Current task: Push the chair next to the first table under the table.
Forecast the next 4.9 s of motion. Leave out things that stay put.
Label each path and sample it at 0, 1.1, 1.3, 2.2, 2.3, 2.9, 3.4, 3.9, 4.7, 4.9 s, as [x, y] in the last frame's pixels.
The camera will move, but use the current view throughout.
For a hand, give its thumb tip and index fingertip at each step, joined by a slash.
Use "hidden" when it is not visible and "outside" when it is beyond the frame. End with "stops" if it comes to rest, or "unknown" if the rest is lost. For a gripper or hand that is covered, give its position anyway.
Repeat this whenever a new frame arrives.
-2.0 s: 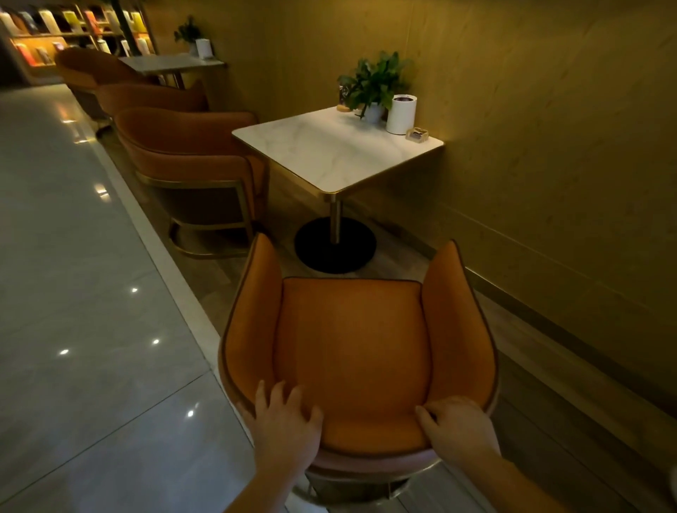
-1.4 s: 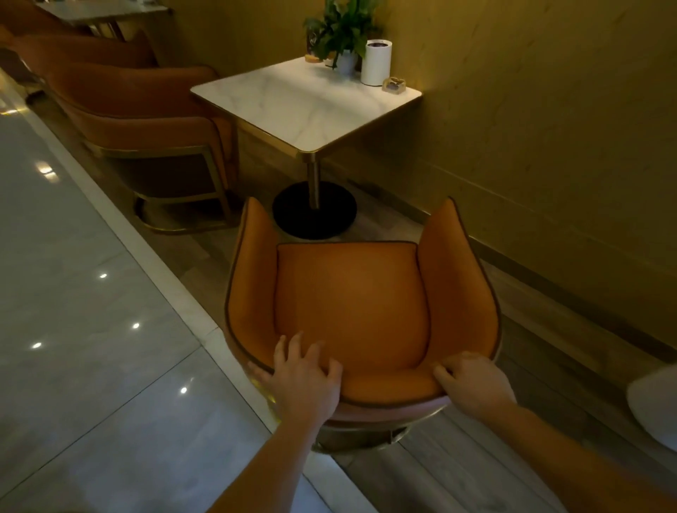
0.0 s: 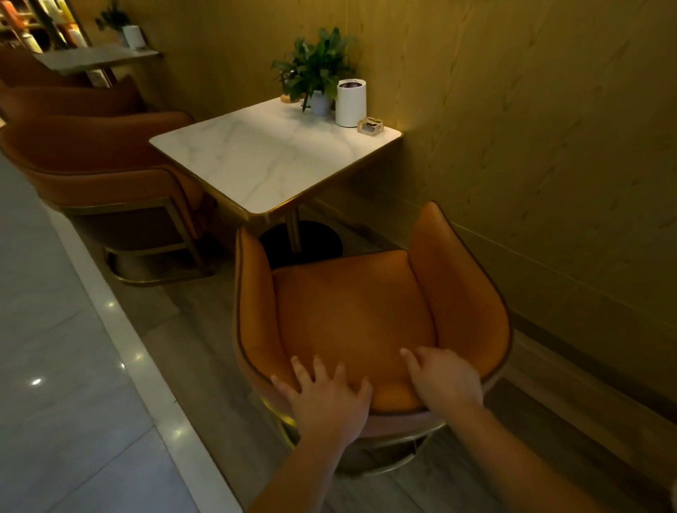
orange leather armchair: [365, 333] [387, 285] [391, 280] [390, 276] [392, 282] stops
left hand: [364, 373]/[344, 365] [411, 305]/[400, 299] [422, 292]/[409, 295] [412, 278]/[397, 277] [399, 273]/[382, 264] [256, 231]/[244, 204] [95, 214]/[87, 188] [38, 166]/[23, 149] outside outside
right hand: [403, 350]/[410, 376] [446, 282]/[449, 277] [454, 271]/[456, 265] [455, 263]/[461, 272] [448, 263]/[455, 269] [321, 217]/[331, 203] [187, 193]/[204, 192] [106, 152]/[127, 151] [20, 147]/[38, 151] [18, 148]/[39, 151]

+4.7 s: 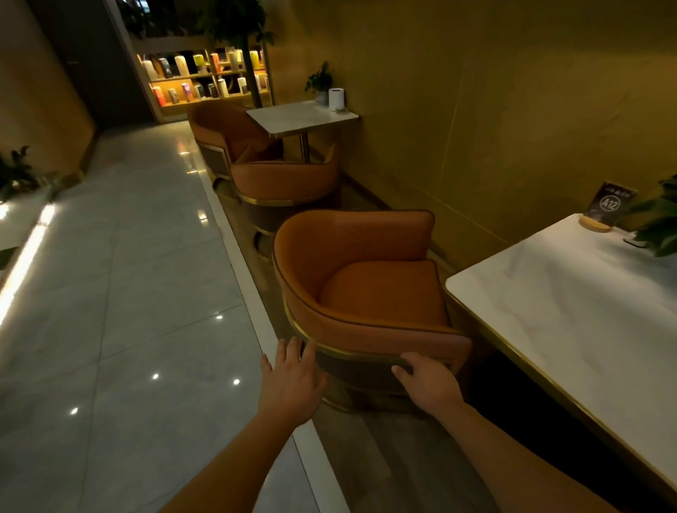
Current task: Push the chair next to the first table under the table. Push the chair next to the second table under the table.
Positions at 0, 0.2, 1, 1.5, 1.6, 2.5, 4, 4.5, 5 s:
orange leather armchair: [368, 298] [368, 298] [357, 286] [355, 281] [358, 279] [392, 256] [421, 240] [418, 233] [460, 264]
left hand: [327, 365]/[312, 331] [307, 325]/[298, 299] [303, 261]/[304, 253] [302, 256]/[311, 249] [305, 251]/[314, 244] [352, 218]/[359, 210] [384, 197]/[393, 193] [372, 189]/[379, 185] [326, 160]/[328, 151]
right hand: [394, 364]/[398, 357] [364, 338]/[373, 331] [334, 290]/[340, 307] [333, 286]/[339, 300] [336, 283]/[338, 296] [373, 247]/[375, 254] [399, 225]/[402, 232] [395, 218]/[403, 225] [365, 170]/[373, 174]

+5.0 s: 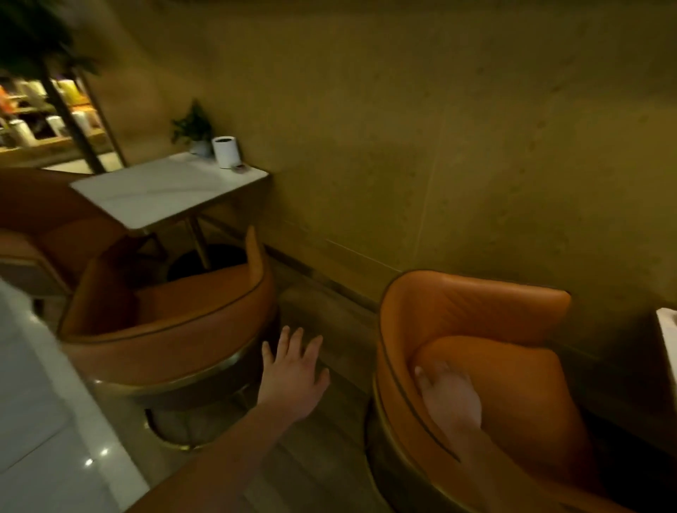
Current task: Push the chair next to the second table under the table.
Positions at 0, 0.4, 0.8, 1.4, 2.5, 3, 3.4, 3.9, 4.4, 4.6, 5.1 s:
orange leather armchair: [175, 328] [175, 328] [175, 328] [175, 328] [163, 304] [184, 294] [205, 283] [220, 274] [226, 267] [230, 262] [238, 251]
left hand: [328, 364]/[320, 331] [198, 360]/[194, 327] [36, 380]/[28, 341] [30, 328]/[34, 305] [89, 316]/[110, 312] [129, 302]/[148, 297] [162, 290]/[178, 285] [192, 280]/[202, 279] [205, 273]/[214, 273] [211, 270]/[220, 271] [226, 265]/[230, 270]
right hand: [422, 366]/[428, 359] [289, 335]/[304, 318] [142, 332]/[168, 318] [109, 305]/[132, 298] [127, 315]/[143, 312] [173, 297]/[188, 294] [208, 282]/[221, 277] [236, 267]/[246, 263] [249, 259]/[260, 254] [256, 256]/[266, 250] [271, 251]/[280, 246]

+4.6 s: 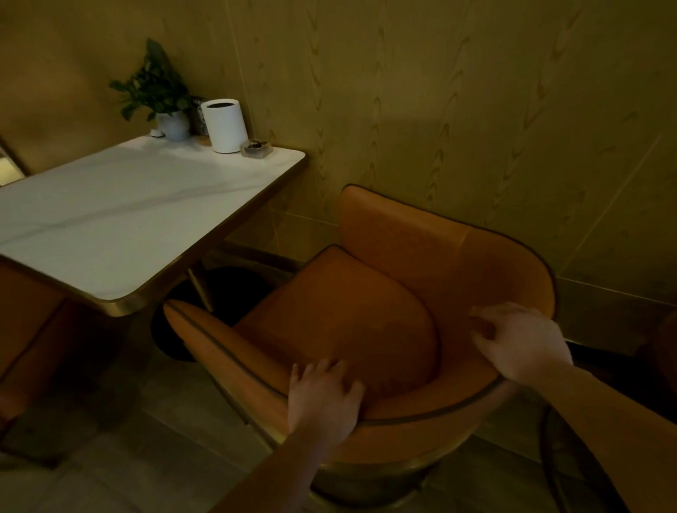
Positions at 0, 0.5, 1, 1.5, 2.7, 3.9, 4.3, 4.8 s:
orange leather armchair: [368, 338] [372, 319] [375, 319] [379, 320] [357, 330] stops
left hand: [358, 377]/[352, 363] [377, 353]/[370, 353] [381, 344]/[372, 338] [370, 356]/[357, 345] unknown
right hand: [467, 326]/[466, 305] [474, 303]/[471, 285] [475, 292]/[471, 276] [469, 298]/[469, 284] outside outside outside outside

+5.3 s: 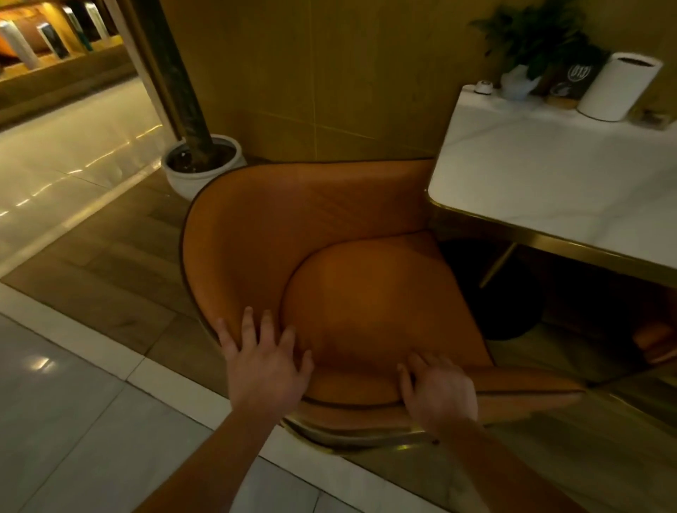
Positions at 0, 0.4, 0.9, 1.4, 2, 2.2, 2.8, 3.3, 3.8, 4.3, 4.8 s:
orange leather armchair: [349, 301] [343, 286] [331, 267] [329, 245] [336, 215] [337, 206] [341, 186] [345, 180] stops
left hand: [310, 351]/[289, 337] [311, 328]/[291, 313] [284, 280]/[270, 264] [270, 228]/[265, 218] [279, 179]/[275, 174] [283, 164]/[281, 159] [291, 143]/[289, 143] [288, 139]/[286, 142] [277, 113]/[282, 112] [274, 91]/[278, 94] [295, 85]/[303, 89]
right hand: [403, 367]/[411, 378] [401, 340]/[406, 346] [367, 298]/[372, 303] [338, 251]/[345, 260] [332, 201]/[338, 211] [334, 187]/[339, 198] [338, 167]/[347, 174] [336, 165]/[344, 172] [317, 124]/[334, 131] [309, 113]/[322, 122] [309, 127]/[322, 139]

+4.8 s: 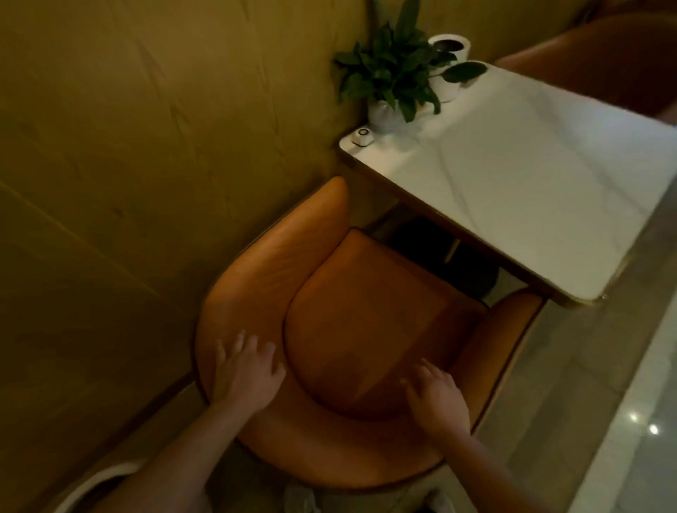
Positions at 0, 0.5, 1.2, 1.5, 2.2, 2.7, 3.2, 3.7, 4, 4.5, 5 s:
orange leather armchair: [360, 338] [360, 338] [360, 338] [347, 335] [335, 314] [332, 295] [343, 294] [339, 287] [339, 284] stops
left hand: [280, 359]/[270, 341] [257, 356]/[251, 330] [272, 316]/[280, 303] [259, 350]/[268, 339] [254, 323]/[254, 320] [276, 285]/[284, 276] [286, 252]/[295, 239] [273, 236]/[285, 231] [267, 240]/[280, 234] [270, 238]/[278, 232] [280, 232]/[286, 230]
right hand: [402, 380]/[409, 364] [375, 400]/[389, 381] [350, 368]/[370, 356] [287, 376]/[315, 379] [281, 360]/[305, 365] [378, 319]/[401, 306] [441, 343]/[479, 313] [431, 339]/[468, 309] [431, 335]/[468, 305] [421, 333]/[463, 305] [421, 336]/[462, 308]

